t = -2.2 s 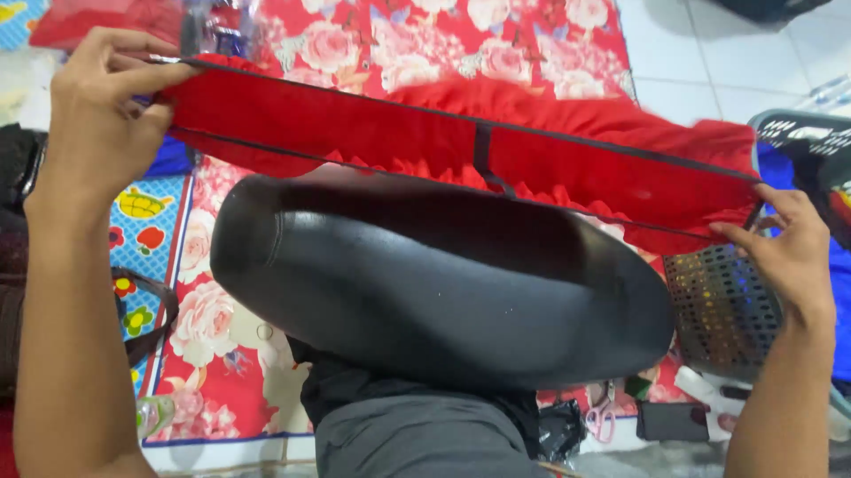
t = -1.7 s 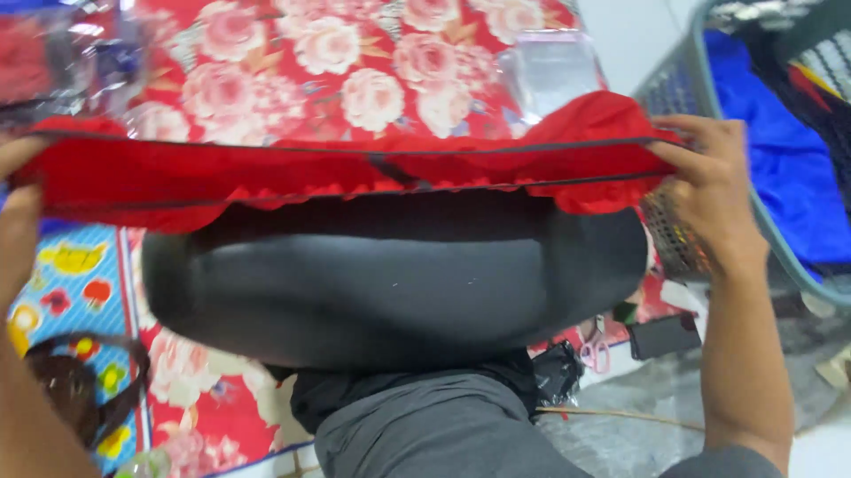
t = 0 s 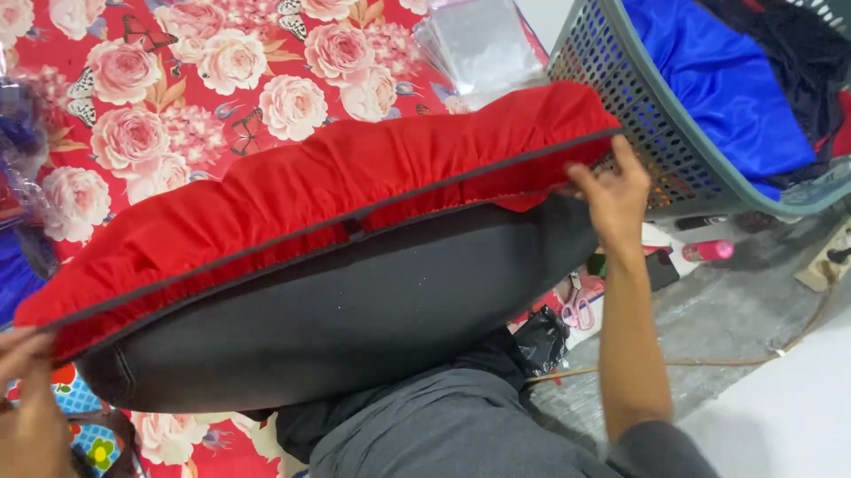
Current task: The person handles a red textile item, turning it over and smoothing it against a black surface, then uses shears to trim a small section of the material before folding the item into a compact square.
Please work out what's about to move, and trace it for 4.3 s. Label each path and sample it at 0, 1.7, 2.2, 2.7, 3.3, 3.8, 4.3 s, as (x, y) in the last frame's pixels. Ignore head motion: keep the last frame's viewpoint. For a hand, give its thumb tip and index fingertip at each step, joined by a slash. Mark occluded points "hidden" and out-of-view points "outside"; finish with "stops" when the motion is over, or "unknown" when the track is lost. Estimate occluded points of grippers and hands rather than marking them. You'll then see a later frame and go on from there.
red fabric cover with black elastic trim: (332, 193) (337, 197) (345, 227) (346, 229) (349, 229) (342, 234) (354, 229)
right hand: (573, 170)/(596, 139) (578, 212)/(572, 212) (592, 226)/(607, 231) (588, 247)/(593, 235) (592, 254)/(595, 235) (609, 238)/(599, 231) (601, 218)/(582, 228)

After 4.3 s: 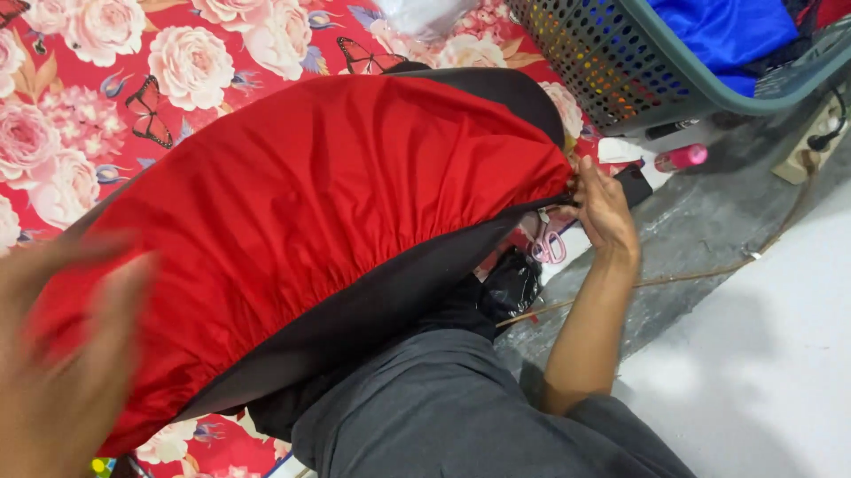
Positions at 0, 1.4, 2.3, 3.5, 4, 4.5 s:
red fabric cover with black elastic trim: (312, 206) (324, 218) (324, 189) (313, 192) (309, 192) (302, 197)
small green cutter: hidden hidden (577, 184) (493, 189) (577, 143) (578, 233)
left hand: (202, 230)/(176, 208) (418, 90)/(407, 81) (487, 205)/(482, 139) (470, 211)/(484, 163) (472, 212)/(481, 164) (139, 365)/(96, 336)
right hand: (587, 155)/(567, 168) (686, 155)/(703, 145) (586, 192)/(588, 182) (499, 199)/(498, 187) (583, 156)/(592, 147) (595, 155)/(580, 162)

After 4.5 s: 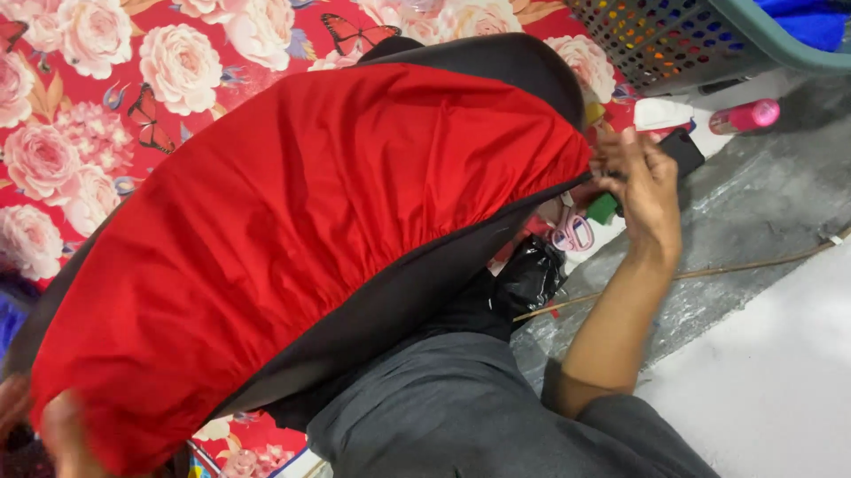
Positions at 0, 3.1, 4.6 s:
red fabric cover with black elastic trim: (293, 206) (140, 147) (276, 255)
left hand: (154, 372)/(112, 348) outside outside
right hand: (621, 134)/(605, 143) (636, 57)/(643, 50) (590, 181)/(594, 159)

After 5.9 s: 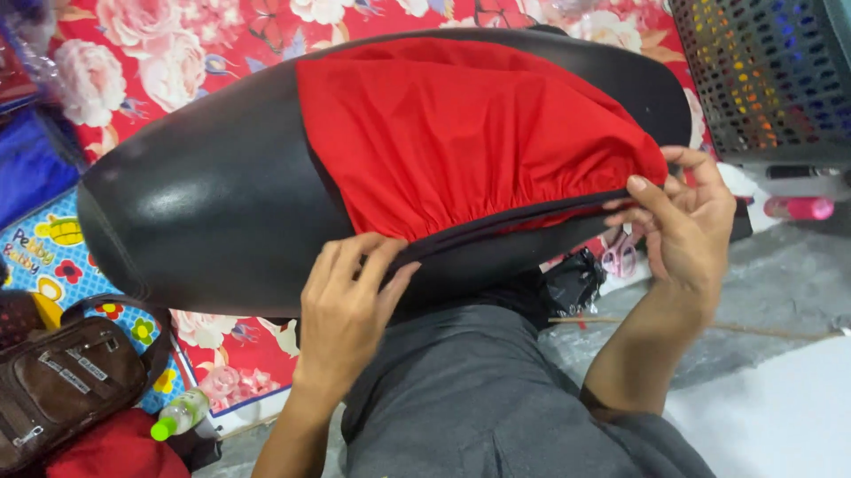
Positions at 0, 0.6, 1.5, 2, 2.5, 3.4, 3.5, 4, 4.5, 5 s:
red fabric cover with black elastic trim: (465, 133) (485, 134) (486, 139) (492, 131) (482, 136) (484, 135) (483, 136) (479, 138) (482, 135) (484, 132)
left hand: (409, 260)/(397, 233) (402, 249)/(406, 237) (409, 259)/(406, 245) (406, 260)/(402, 246) (408, 253)/(403, 238) (407, 255)/(404, 238) (406, 253)/(403, 236) (401, 251)/(401, 232) (400, 241)/(401, 237) (327, 118)/(327, 89)
right hand: (639, 183)/(662, 151) (668, 203)/(694, 182) (639, 199)/(649, 183) (650, 203)/(671, 174) (430, 254)/(417, 236) (421, 250)/(420, 246) (417, 251)/(416, 246) (417, 241)/(410, 237) (418, 242)/(413, 241) (409, 251)/(402, 241)

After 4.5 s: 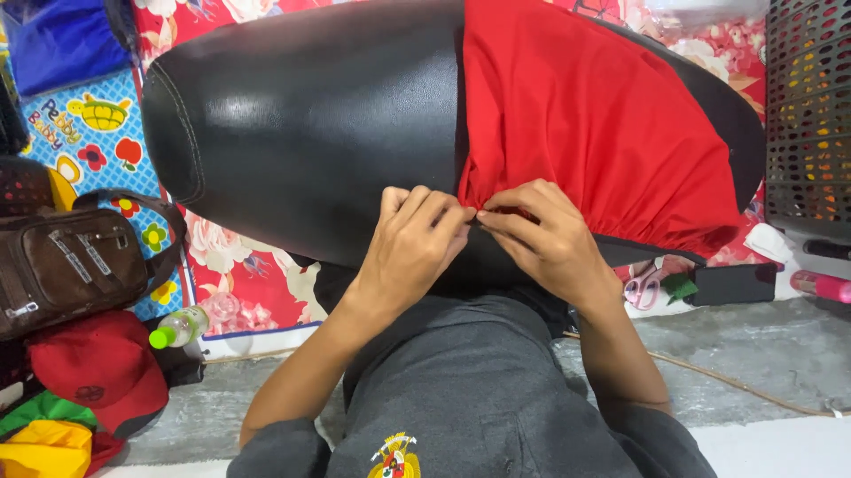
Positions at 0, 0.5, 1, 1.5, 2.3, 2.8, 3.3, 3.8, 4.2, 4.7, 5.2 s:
red fabric cover with black elastic trim: (588, 130) (587, 128) (591, 133) (586, 133) (615, 120) (567, 120) (577, 123) (577, 123) (586, 118) (576, 123) (441, 103)
left hand: (465, 215)/(469, 212) (428, 71)/(437, 41) outside outside (479, 204)/(451, 207) (495, 206)/(447, 203) (495, 203)/(463, 200) (494, 200)/(462, 197) (494, 199)/(463, 199) (486, 204)/(456, 185) (271, 76)/(242, 61)
right hand: (484, 221)/(482, 218) (470, 229)/(469, 216) (472, 237)/(462, 213) (466, 226)/(455, 215) (573, 216)/(586, 205) (689, 258)/(704, 229) (709, 242)/(728, 223) (711, 256)/(734, 237) (742, 245)/(780, 228) (695, 244)/(716, 223) (574, 275)/(604, 267)

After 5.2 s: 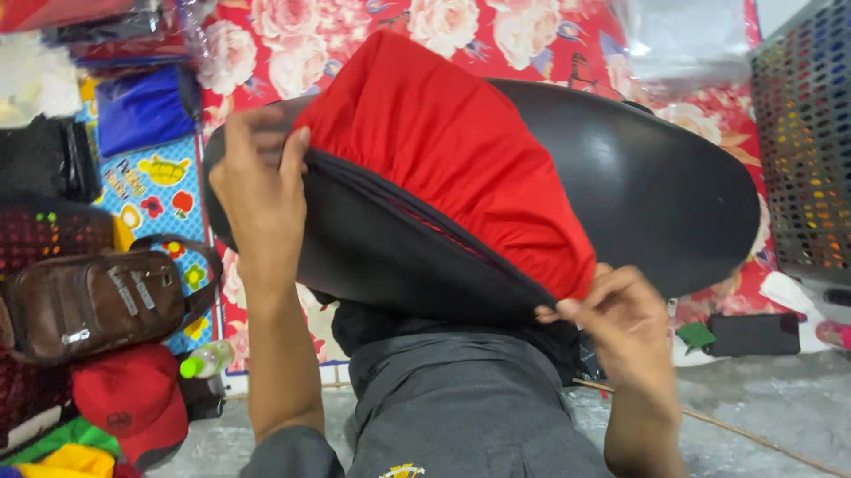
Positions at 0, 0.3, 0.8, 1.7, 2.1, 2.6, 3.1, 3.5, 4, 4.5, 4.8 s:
red fabric cover with black elastic trim: (445, 159) (430, 174) (414, 178) (408, 165) (414, 167) (419, 176) (419, 177) (413, 173) (418, 179) stops
left hand: (306, 136)/(284, 124) (314, 177)/(323, 156) (408, 298)/(415, 292) (400, 267)/(384, 262) (394, 258)/(387, 242) (361, 251)/(368, 250) (378, 239)/(372, 249) (365, 223)/(360, 251) (368, 231)/(348, 223) (359, 289)/(393, 262) (333, 276)/(381, 257)
right hand: (569, 314)/(596, 307) (476, 361)/(473, 350) (445, 386)/(427, 353) (425, 212)/(405, 211) (428, 230)/(414, 206) (423, 227)/(422, 233) (411, 225)/(388, 201) (423, 244)/(422, 212) (442, 239)/(429, 233) (452, 259)/(438, 255) (456, 250)/(439, 247)

